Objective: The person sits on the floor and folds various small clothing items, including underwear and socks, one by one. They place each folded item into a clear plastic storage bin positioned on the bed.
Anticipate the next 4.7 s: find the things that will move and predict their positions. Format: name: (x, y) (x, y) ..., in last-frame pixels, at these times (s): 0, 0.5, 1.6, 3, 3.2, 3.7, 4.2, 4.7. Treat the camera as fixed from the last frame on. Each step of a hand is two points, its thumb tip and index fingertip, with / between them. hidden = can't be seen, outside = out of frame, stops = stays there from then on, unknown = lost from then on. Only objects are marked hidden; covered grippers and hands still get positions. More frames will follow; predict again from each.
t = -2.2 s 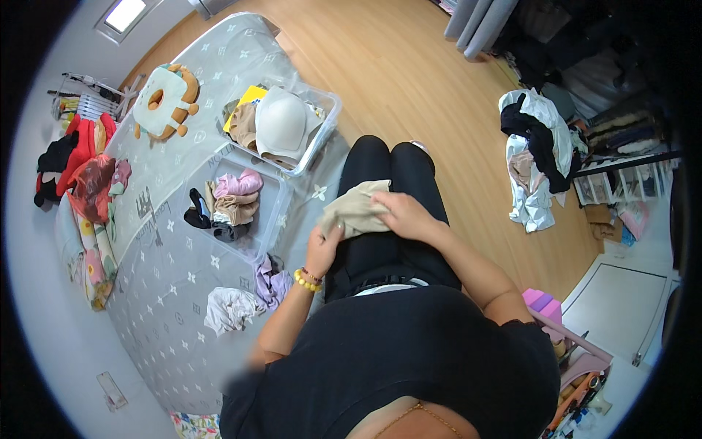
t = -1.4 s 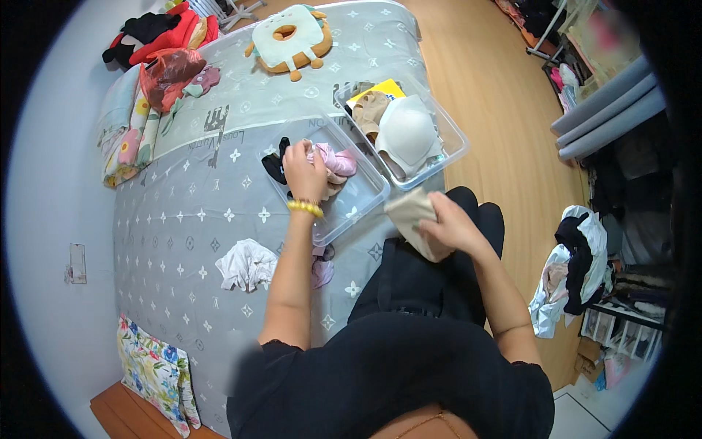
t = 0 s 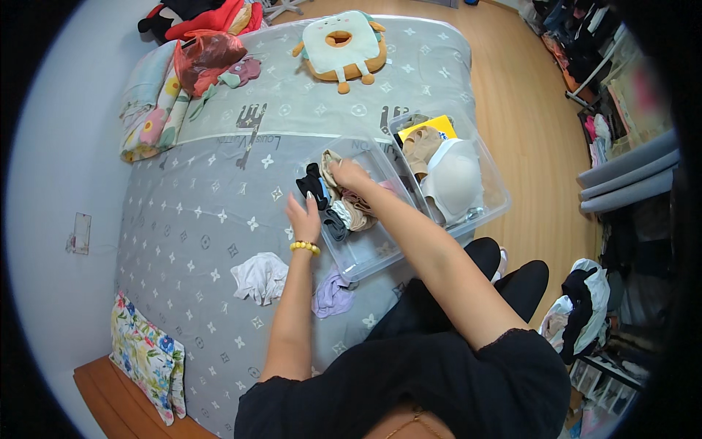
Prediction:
white underwear: (269, 277) (269, 277) (361, 270) (494, 286) (488, 279) (500, 280) (477, 286) (483, 293)
left hand: (314, 194)/(297, 184) (316, 229)/(303, 222) (342, 270)/(344, 249) (465, 266)/(471, 246) (462, 289)/(479, 265) (476, 263)/(477, 259) (452, 265)/(446, 249) (463, 276)/(468, 276)
right hand: (331, 163)/(344, 162) (363, 168)/(363, 163) (388, 280)/(383, 242) (523, 311)/(532, 303) (491, 312)/(513, 290) (518, 303)/(518, 291) (513, 297)/(517, 291) (513, 300)/(514, 298)

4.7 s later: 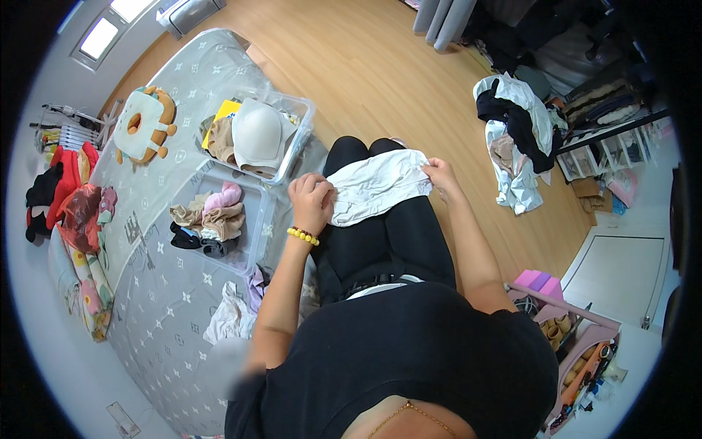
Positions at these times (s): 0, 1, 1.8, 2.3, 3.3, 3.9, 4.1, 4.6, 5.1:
white underwear: (377, 187) (360, 193) (371, 179) (381, 182) (201, 167) (210, 191) (212, 196) (222, 189) (222, 189)
left hand: (330, 193)/(331, 188) (327, 196)/(316, 195) (371, 193)/(362, 191) (367, 190)/(364, 183) (226, 198)/(216, 193) (238, 207)/(226, 200) (235, 214)/(225, 205) (238, 233)/(229, 224) (238, 294)/(232, 294)
right hand: (420, 166)/(420, 164) (392, 186)/(394, 179) (381, 181)/(388, 171) (384, 177)/(380, 167) (216, 172)/(211, 152) (213, 200)/(213, 191) (218, 201)/(223, 194) (232, 197)/(235, 191) (232, 202)/(224, 194)

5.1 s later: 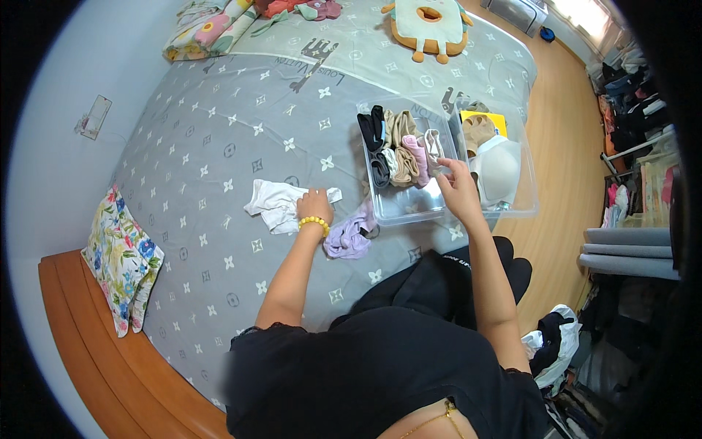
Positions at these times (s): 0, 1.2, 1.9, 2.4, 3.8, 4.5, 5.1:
white underwear: (283, 204) (552, 275) (491, 295) (496, 297) (493, 294) (501, 293) (505, 287)
left hand: (325, 200)/(319, 193) (530, 215)/(539, 218) (444, 296)/(461, 287) (465, 255)/(467, 250) (476, 240)/(477, 231) (474, 266)/(484, 246) (515, 234)/(520, 238)
right hand: (440, 176)/(441, 162) (559, 294)/(562, 285) (487, 328)/(499, 323) (505, 325)/(505, 315) (513, 309)/(518, 308) (516, 302)/(516, 301) (526, 280)/(529, 274)

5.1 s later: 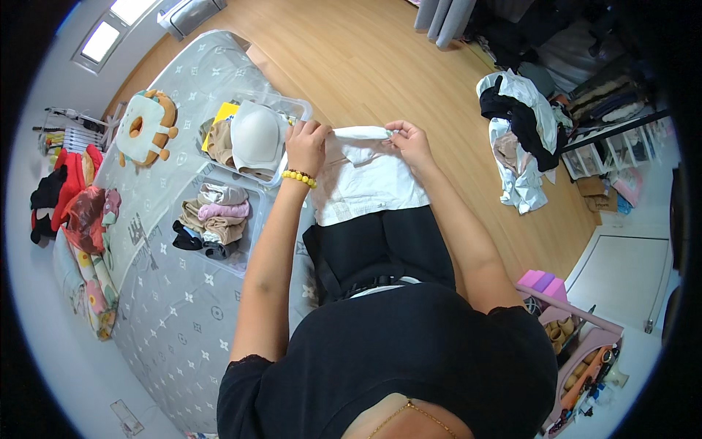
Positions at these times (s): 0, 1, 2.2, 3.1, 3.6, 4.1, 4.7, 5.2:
white underwear: (365, 176) (371, 181) (370, 193) (365, 180) (384, 177) (382, 170) (296, 175) (232, 193)
left hand: (323, 138)/(330, 134) (338, 160)/(330, 148) (329, 205)/(322, 206) (341, 188)/(333, 177) (357, 179)/(343, 176) (374, 178)/(365, 179) (289, 189)/(302, 181) (231, 206)/(217, 194)
right hand: (391, 135)/(385, 128) (395, 150)/(391, 142) (413, 179)/(413, 177) (389, 187)/(392, 171) (408, 163)/(413, 159) (398, 163)/(406, 157) (322, 189)/(307, 168) (243, 189)/(237, 171)

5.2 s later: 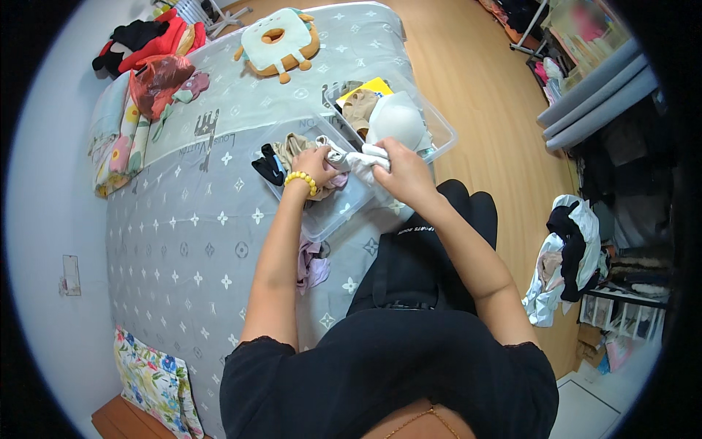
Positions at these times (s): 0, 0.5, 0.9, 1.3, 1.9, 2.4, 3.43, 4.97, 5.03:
white underwear: (367, 162) (333, 201) (315, 222) (317, 213) stops
lavender underwear: (313, 264) (313, 264) (311, 264) (314, 268) (469, 223) (472, 219) (515, 198) (480, 224) (479, 222)
left hand: (330, 167)/(324, 147) (288, 225)/(286, 219) (308, 249)/(296, 246) (316, 281)/(314, 267) (445, 185)/(444, 186) (447, 269)/(467, 248) (440, 175)/(447, 158) (442, 246)/(446, 236) (443, 252)/(447, 243)
right hand: (378, 166)/(381, 147) (312, 221)/(313, 216) (321, 219)/(314, 215) (335, 230)/(327, 221) (493, 220)/(494, 207) (480, 225)/(477, 223) (548, 236)/(549, 222) (459, 244)/(465, 246) (456, 242)/(461, 242)

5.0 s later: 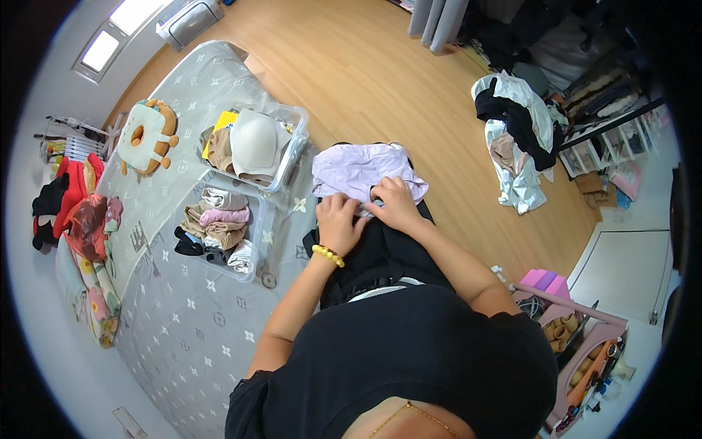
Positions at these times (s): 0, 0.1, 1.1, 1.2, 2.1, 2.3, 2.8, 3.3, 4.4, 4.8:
lavender underwear: (365, 172) (363, 172) (363, 196) (364, 196) (368, 195) (369, 196) (366, 187) (368, 185) (369, 185) (362, 179)
left hand: (357, 213)/(352, 202) (361, 217)/(358, 207) (357, 252)/(364, 243) (360, 254)/(363, 242) (366, 257)/(368, 219) (352, 252)/(364, 233) (345, 195)/(339, 185) (356, 216)/(349, 188) (355, 225)/(357, 206) (339, 178)/(334, 171)
right hand: (372, 199)/(381, 197) (368, 200)/(374, 196) (384, 245)/(380, 227) (385, 238)/(382, 228) (399, 232)/(389, 206) (393, 240)/(383, 229) (395, 199)/(400, 186) (384, 217)/(383, 189) (382, 218)/(379, 208) (386, 170)/(387, 166)

